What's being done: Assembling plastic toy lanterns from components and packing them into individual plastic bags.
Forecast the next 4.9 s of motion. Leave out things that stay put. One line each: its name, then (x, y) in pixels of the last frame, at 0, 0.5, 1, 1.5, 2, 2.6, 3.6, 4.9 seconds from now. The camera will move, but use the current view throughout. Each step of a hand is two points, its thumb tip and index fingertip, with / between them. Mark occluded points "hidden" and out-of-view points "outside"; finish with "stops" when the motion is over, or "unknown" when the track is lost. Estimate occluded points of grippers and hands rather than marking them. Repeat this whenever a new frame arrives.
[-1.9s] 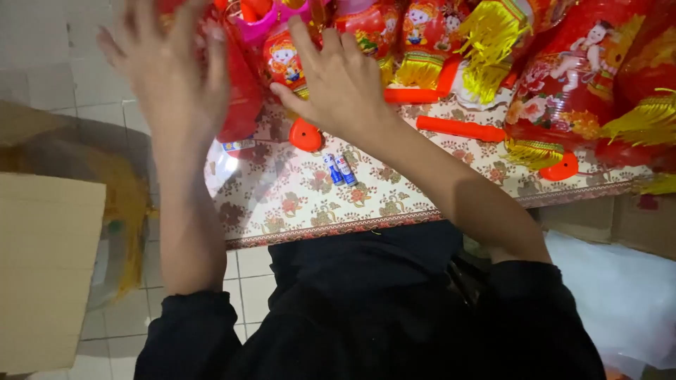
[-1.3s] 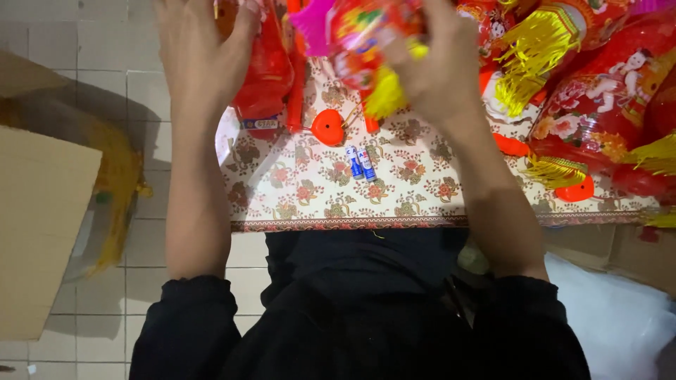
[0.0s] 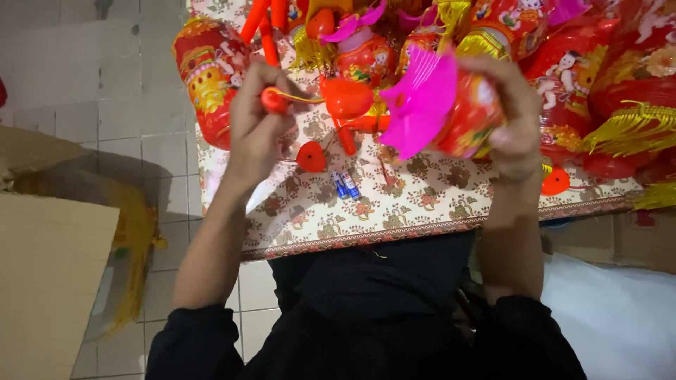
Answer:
small red lantern with pink roof: (452, 108) (442, 117) (430, 125) (433, 155) (424, 159) (410, 153) (415, 138) (369, 134)
orange-red handle tube: (272, 101) (264, 96) (299, 138) (315, 147) (320, 151) (295, 96) hidden hidden
left hand: (284, 113)/(289, 104) (283, 85)/(295, 71) (303, 91)/(315, 77) (337, 118)/(344, 95) (351, 115)/(358, 85) (385, 172)/(378, 107) (382, 167)/(366, 92) (363, 143)/(361, 110)
right hand: (484, 134)/(467, 65) (470, 150)/(463, 89) (444, 167)/(464, 105) (441, 190)/(459, 133) (421, 192)/(442, 142) (402, 189)/(441, 138) (433, 181)/(451, 126) (377, 181)/(411, 147)

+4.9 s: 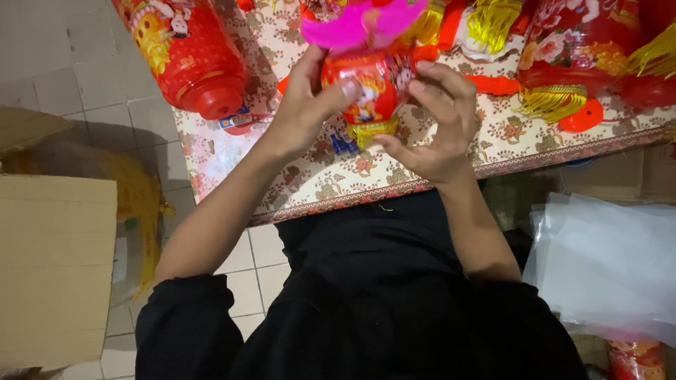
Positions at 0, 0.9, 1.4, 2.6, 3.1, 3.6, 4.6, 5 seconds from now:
small red lantern with pink roof: (365, 72) (262, 95) (299, 62) (284, 58) stops
orange-red handle tube: hidden (358, 61) (468, 39) (481, 110) (451, 124) (455, 129) (455, 119) (442, 112)
orange-red handle cap: hidden hidden (440, 8) (431, 93) (403, 120) (408, 121) (403, 109) (397, 104)
left hand: (359, 85)/(355, 42) (240, 97)/(283, 27) (319, 103)/outside outside (411, 116)/(412, 97) (424, 133)/(411, 114) (417, 116)/(405, 96) (413, 114)/(406, 94)
right hand: (378, 130)/(418, 84) (333, 93)/(340, 51) (466, 46)/(459, 13) (462, 107)/(467, 95) (436, 137)/(442, 107) (437, 134)/(446, 117) (428, 131)/(441, 109) (419, 129)/(434, 99)

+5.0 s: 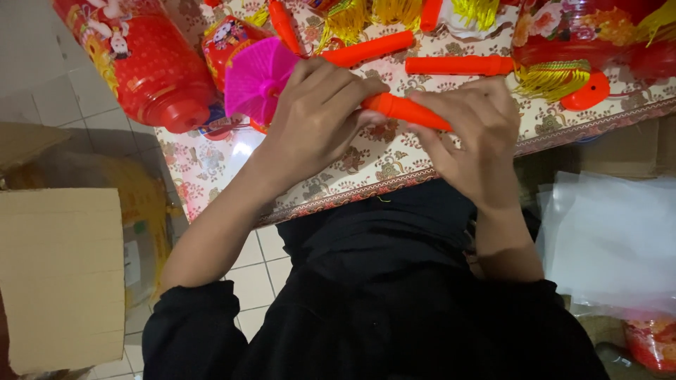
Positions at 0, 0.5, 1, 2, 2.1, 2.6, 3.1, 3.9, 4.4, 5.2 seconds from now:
orange-red handle tube: (414, 113) (422, 111) (450, 104) (348, 87) (343, 88) (364, 121) (401, 142) (409, 153) (414, 156) (306, 151)
orange-red handle cap: (373, 101) (381, 96) (376, 74) (383, 87) stops
blue and white AA battery: (334, 140) (334, 140) (334, 140) (334, 140) (334, 140) (392, 138) (460, 135) (464, 148) (456, 167) hidden
left hand: (389, 113)/(379, 92) (376, 92)/(396, 81) (384, 86)/(389, 61) (359, 100)/(365, 74) (355, 106)/(370, 67) (376, 133)/(395, 104) (414, 156)/(426, 129) (423, 171)/(431, 141) (425, 175)/(442, 140) (304, 165)/(316, 134)
right hand: (402, 125)/(414, 92) (428, 122)/(425, 80) (438, 103)/(461, 93) (385, 138)/(382, 143) (340, 156)/(342, 133) (388, 136)/(389, 133) (464, 128)/(469, 117) (463, 156)/(457, 135) (460, 174)/(467, 163) (335, 151)/(318, 140)

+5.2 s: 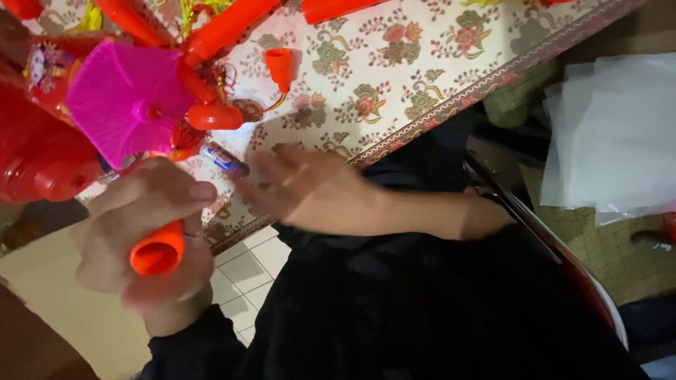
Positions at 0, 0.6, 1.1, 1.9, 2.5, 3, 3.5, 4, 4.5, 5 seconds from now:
orange-red handle tube: (161, 249) (296, 187) (322, 195) (193, 239) (206, 166) (231, 167) (243, 168) (252, 170) (248, 171) (238, 163)
orange-red handle cap: (279, 68) (279, 68) (279, 68) (279, 68) (265, 73) (286, 148) (289, 156) (296, 157) (332, 147) (311, 137)
blue and white AA battery: (224, 159) (387, 166) (378, 224) (184, 254) (182, 180) (211, 170) hidden hidden hidden hidden
left hand: (139, 299)/(188, 197) (322, 193)/(317, 162) (354, 219)/(370, 187) (216, 252)/(245, 203) (249, 177)/(221, 128) (262, 183)/(234, 151) (269, 172)/(261, 133) (258, 158)/(250, 129) (251, 162)/(238, 145) (243, 170)/(209, 129)
right hand: (263, 162)/(228, 167) (388, 160)/(380, 150) (389, 249)/(404, 249) (355, 173)/(342, 157) (245, 84)/(272, 64) (293, 127)/(274, 132) (299, 158)/(280, 146) (300, 165)/(287, 145) (348, 169)/(319, 133) (299, 158)/(299, 113)

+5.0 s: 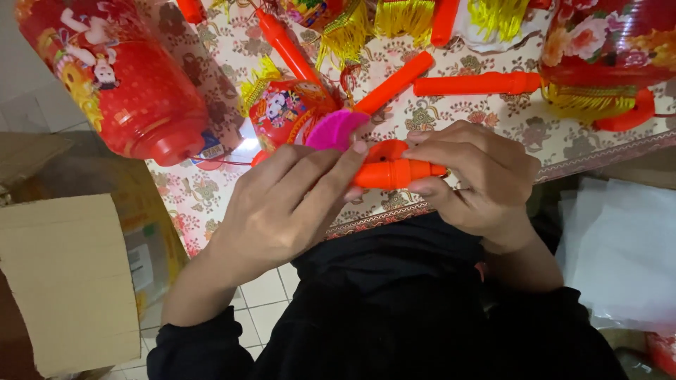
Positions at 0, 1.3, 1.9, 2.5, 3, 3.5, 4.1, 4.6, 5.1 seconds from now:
small red lantern with pink roof: (299, 116) (299, 116) (299, 116) (299, 116) (299, 116) (305, 187) (384, 94) (389, 98) (423, 112)
orange-red handle tube: (368, 175) (353, 181) (341, 166) (329, 152) (306, 149) (187, 160) (178, 83) (208, 66) (234, 93)
orange-red handle cap: (420, 172) (421, 171) (392, 149) (365, 130) (338, 123) (174, 98) (161, 4) (201, 3) (245, 24)
left hand: (363, 182)/(361, 144) (365, 180)/(358, 146) (341, 160)/(332, 163) (316, 142)/(323, 120) (279, 135)/(297, 113) (209, 196)/(159, 103) (165, 106)/(180, 19) (210, 79)/(238, 36) (244, 100)/(263, 60)
right hand: (414, 185)/(412, 152) (426, 184)/(415, 158) (399, 141)/(395, 146) (360, 124)/(379, 129) (322, 128)/(354, 126) (376, 206)/(335, 46) (438, 110)/(430, 29) (425, 102)/outside (443, 118)/outside

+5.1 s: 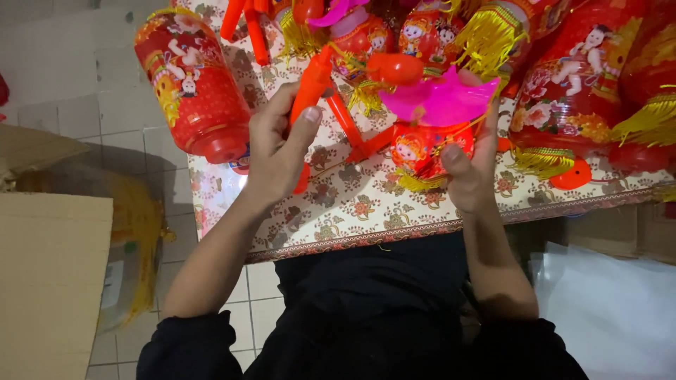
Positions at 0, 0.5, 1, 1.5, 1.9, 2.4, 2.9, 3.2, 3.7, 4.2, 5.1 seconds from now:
small red lantern with pink roof: (435, 129) (452, 157) (429, 163) (386, 163) stops
orange-red handle tube: (304, 103) (312, 114) (309, 120) (328, 131) (340, 154) (346, 160) (338, 146) (348, 148) (345, 153) (342, 146) (331, 137)
orange-red handle cap: (320, 63) (346, 93) (338, 111) (358, 121) (379, 150) (377, 158) (377, 148) (382, 143) (380, 143) (377, 139) (394, 130)
left hand: (312, 107)/(327, 87) (327, 111)/(322, 94) (321, 124)/(312, 109) (349, 133)/(334, 119) (350, 148)/(357, 135) (356, 177)/(349, 150) (356, 160)/(345, 133) (357, 150)/(350, 131) (362, 161)/(348, 135) (341, 153)/(350, 141) (326, 130)/(343, 141)
right hand: (445, 142)/(474, 70) (442, 199)/(474, 112) (422, 206)/(433, 134) (431, 190)/(453, 122) (364, 166)/(373, 131) (369, 160)/(364, 145) (369, 158)/(372, 137) (366, 156)/(372, 135) (366, 155)/(374, 136) (366, 153)/(368, 129) (381, 139)/(386, 122)

